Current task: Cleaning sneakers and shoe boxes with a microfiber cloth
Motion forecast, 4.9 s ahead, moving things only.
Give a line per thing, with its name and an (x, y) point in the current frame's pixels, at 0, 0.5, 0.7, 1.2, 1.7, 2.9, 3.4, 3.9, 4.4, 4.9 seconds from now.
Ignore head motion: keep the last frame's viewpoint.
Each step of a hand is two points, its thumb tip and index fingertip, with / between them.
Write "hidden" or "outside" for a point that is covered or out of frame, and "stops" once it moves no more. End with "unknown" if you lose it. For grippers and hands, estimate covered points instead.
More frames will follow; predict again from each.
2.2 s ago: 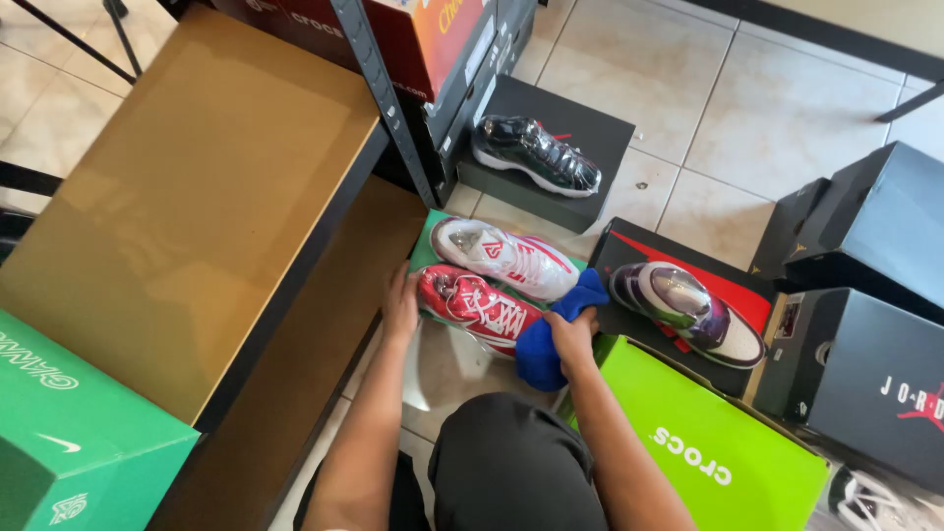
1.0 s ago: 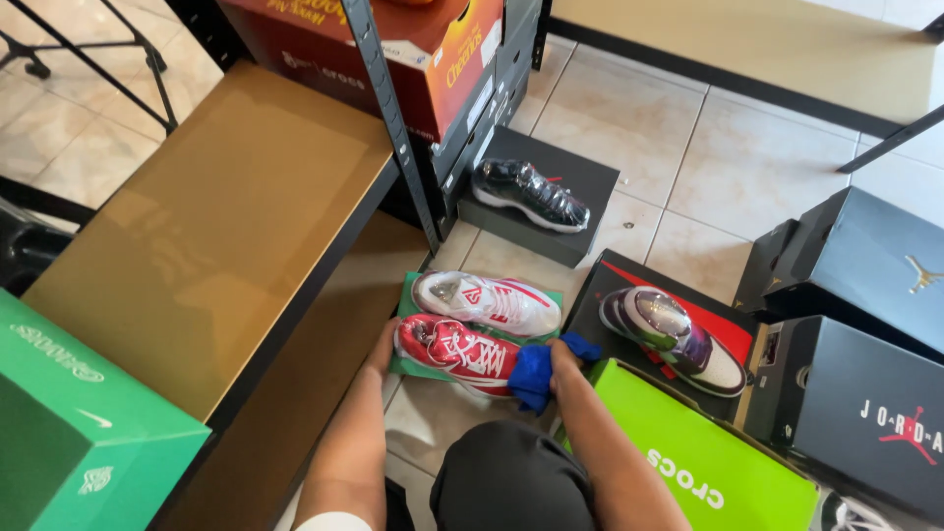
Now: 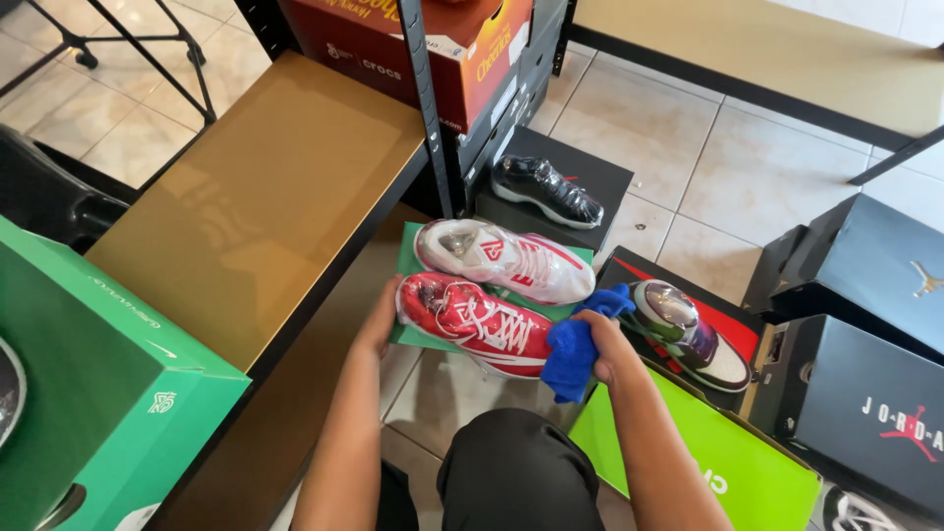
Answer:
blue microfiber cloth: (575, 350) (659, 348) (698, 357) (663, 364) (467, 329) (487, 269) (416, 190) (355, 225) (337, 231) (329, 221)
green Nike shoe box: (487, 299) (523, 306) (536, 311) (428, 326) (284, 301) (181, 313) (240, 273) (173, 276) (157, 259) (169, 258)
red sneaker with white swoosh: (475, 322) (520, 330) (532, 333) (423, 312) (236, 261) (52, 283) (87, 268) outside outside outside
white sneaker with red accents: (506, 261) (557, 248) (580, 243) (492, 184) (288, 154) (110, 205) (188, 167) (122, 173) (113, 155) (121, 155)
left hand: (408, 268)/(415, 284) (427, 255)/(436, 272) (422, 242)/(437, 265) (272, 170)/(333, 186) (121, 171)/(177, 176) (227, 380)/(146, 302) (296, 337)/(225, 287) (205, 351)/(121, 296) (166, 347)/(105, 293) (177, 346)/(112, 290)
right hand: (570, 315)/(595, 315) (648, 319)/(656, 306) (688, 319)/(695, 305) (666, 318)/(640, 315) (459, 276)/(454, 278) (501, 263)/(488, 237) (399, 202)/(415, 169) (324, 231)/(356, 193) (305, 249)/(334, 207) (298, 236)/(327, 197)

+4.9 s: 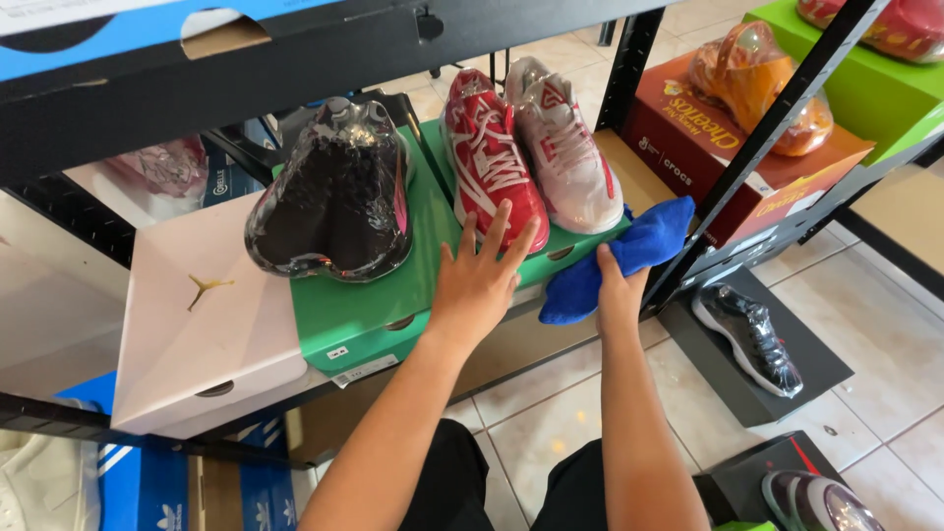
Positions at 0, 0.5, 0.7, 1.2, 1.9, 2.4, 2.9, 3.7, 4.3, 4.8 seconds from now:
blue microfiber cloth: (625, 254) (636, 255) (680, 234) (643, 219) (642, 309) (661, 371) (721, 398) outside hidden hidden
green Nike shoe box: (534, 218) (537, 208) (540, 211) (523, 220) (516, 226) (662, 159) stops
red sneaker with white swoosh: (493, 162) (500, 155) (504, 157) (508, 164) (499, 175) (748, 24) stops
white sneaker with red accents: (563, 148) (571, 139) (572, 144) (569, 149) (568, 152) (611, 132) stops
left hand: (509, 273)/(538, 220) (507, 303)/(530, 219) (504, 297)/(531, 221) (505, 295)/(532, 228) (501, 302)/(518, 233) (572, 328)/(579, 296) (700, 386)/(706, 375) outside unknown
right hand: (599, 251)/(633, 237) (629, 242)/(649, 233) (641, 240)/(667, 232) (605, 235)/(633, 210) (624, 331)/(634, 315) (652, 373)/(658, 364) (696, 397)/(706, 387) outside unknown

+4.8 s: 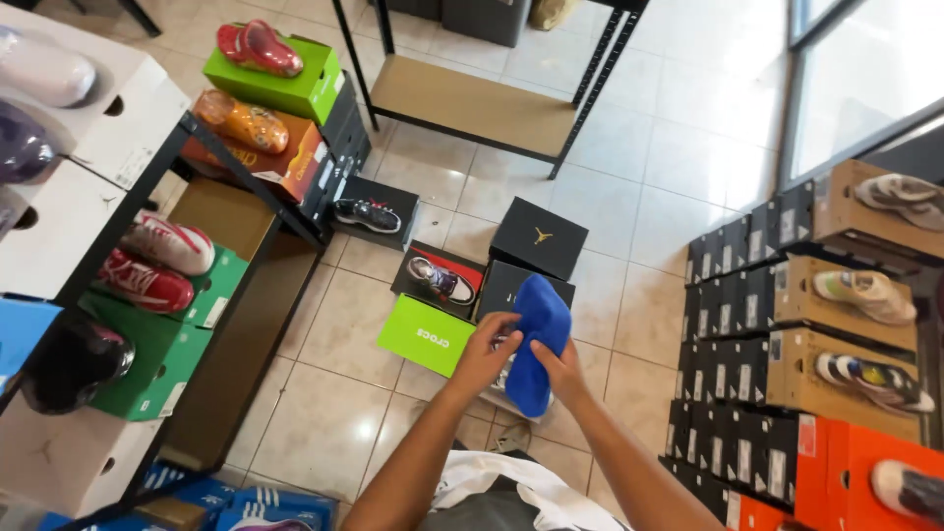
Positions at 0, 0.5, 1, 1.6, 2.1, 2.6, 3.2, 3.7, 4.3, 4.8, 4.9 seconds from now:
blue microfiber cloth: (537, 333) (557, 295) (604, 240) (536, 343) (555, 344) (628, 110) (643, 82) (582, 169) (554, 307) (490, 296) (476, 293)
left hand: (521, 335)/(521, 319) (562, 321)/(551, 307) (621, 266)/(607, 259) (560, 363)/(532, 360) (572, 350)/(559, 351) (562, 238)/(560, 242) (576, 234)/(575, 238) (529, 338)/(527, 341) (481, 430)/(479, 429) (441, 377)/(441, 375) (425, 377)/(423, 375)
right hand: (536, 345)/(540, 330) (558, 321)/(557, 310) (616, 270)/(611, 254) (560, 355)/(545, 342) (572, 349)/(554, 335) (639, 114)/(629, 103) (655, 82)/(644, 75) (603, 172)/(584, 159) (575, 310)/(558, 295) (495, 287)/(490, 282) (486, 286)/(483, 284)

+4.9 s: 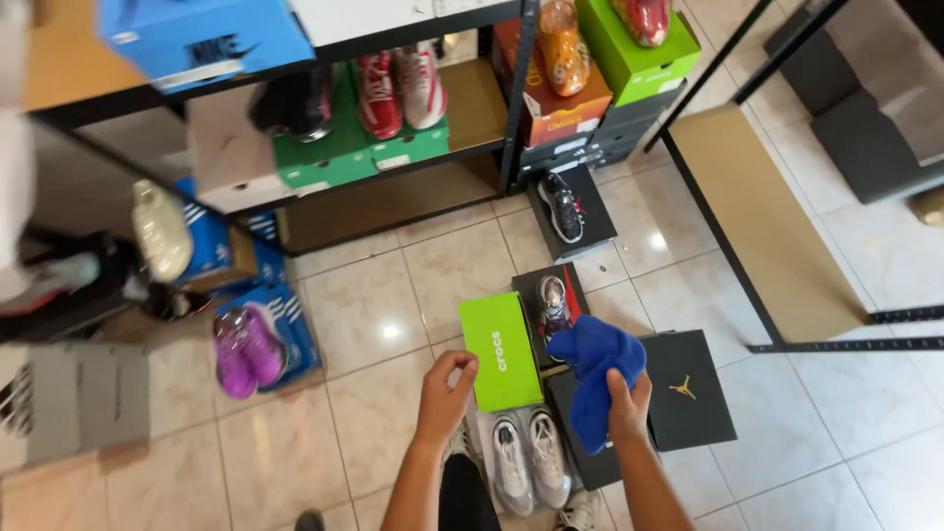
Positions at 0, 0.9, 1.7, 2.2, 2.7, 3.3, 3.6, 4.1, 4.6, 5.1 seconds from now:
blue microfiber cloth: (597, 366) (510, 348) (616, 390) (632, 479) (445, 475) (439, 412) (348, 421) outside (614, 442) (600, 459)
lime green Crocs shoe box: (500, 351) (481, 334) (547, 356) (547, 405) (480, 374) (471, 426) (483, 422) (432, 410) (450, 437) (474, 440)
left hand: (475, 368)/(476, 363) (471, 317)/(454, 324) (510, 364)/(485, 342) (497, 439)/(464, 385) (402, 438)/(381, 394) (399, 472)/(376, 414) (404, 475)/(395, 429) (338, 465)/(336, 422) (357, 498)/(352, 429) (373, 503)/(374, 424)
right hand: (614, 374)/(612, 368) (510, 331)/(518, 333) (614, 369)/(624, 351) (598, 510)/(638, 463) (421, 526)/(429, 452) (417, 428)/(424, 363) (340, 478)/(333, 407) outside/(393, 515) (619, 408)/(603, 380) (577, 455)/(569, 413)

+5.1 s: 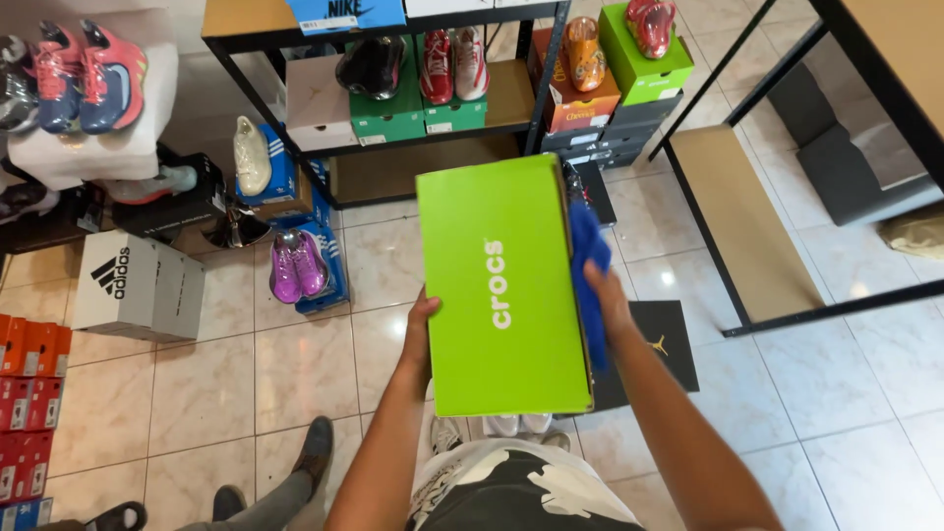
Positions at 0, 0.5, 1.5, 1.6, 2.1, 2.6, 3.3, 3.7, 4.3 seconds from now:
blue microfiber cloth: (588, 273) (601, 258) (531, 211) (515, 209) (494, 194) (518, 279) (546, 316) (498, 321) (436, 244)
lime green Crocs shoe box: (501, 285) (518, 295) (538, 309) (520, 309) (526, 312) (453, 246) (458, 222) (476, 231) (507, 274)
left hand: (437, 301)/(433, 269) (452, 303)/(445, 264) (480, 311)/(473, 275) (461, 315)/(455, 282) (473, 316)/(462, 282) (416, 271)/(394, 265) (427, 250)/(396, 254) (440, 276)/(417, 267) (477, 304)/(449, 286)
right hand: (574, 258)/(570, 255) (593, 256)/(592, 250) (496, 184)/(510, 181) (472, 187)/(484, 188) (466, 213)/(464, 184) (487, 324)/(493, 290) (509, 344)/(525, 323) (493, 358)/(483, 324) (423, 288)/(412, 275)

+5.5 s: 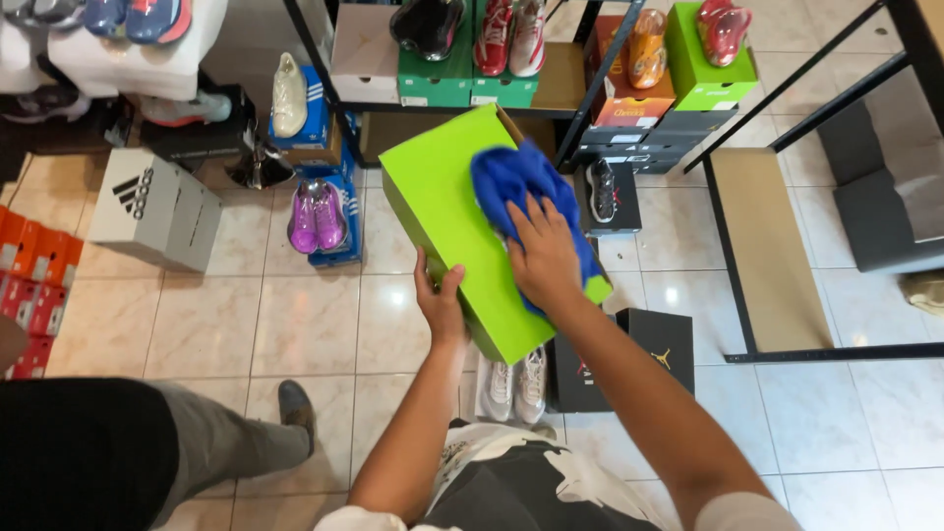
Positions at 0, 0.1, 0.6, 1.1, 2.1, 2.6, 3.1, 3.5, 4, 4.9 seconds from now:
blue microfiber cloth: (524, 199) (502, 201) (584, 222) (481, 209) (383, 18) (381, 15) (363, 1) (360, 10) outside outside
lime green Crocs shoe box: (487, 233) (499, 247) (420, 252) (392, 170) outside outside outside outside outside outside
left hand: (463, 264)/(419, 247) (457, 274)/(421, 255) (361, 279)/(381, 258) (305, 149)/(310, 135) (237, 3)/outside outside outside outside outside outside
right hand: (511, 242)/(508, 204) (480, 255)/(476, 223) (594, 244)/(595, 230) (470, 164)/(465, 181) (376, 18)/(382, 8) outside outside outside/(371, 6) outside outside

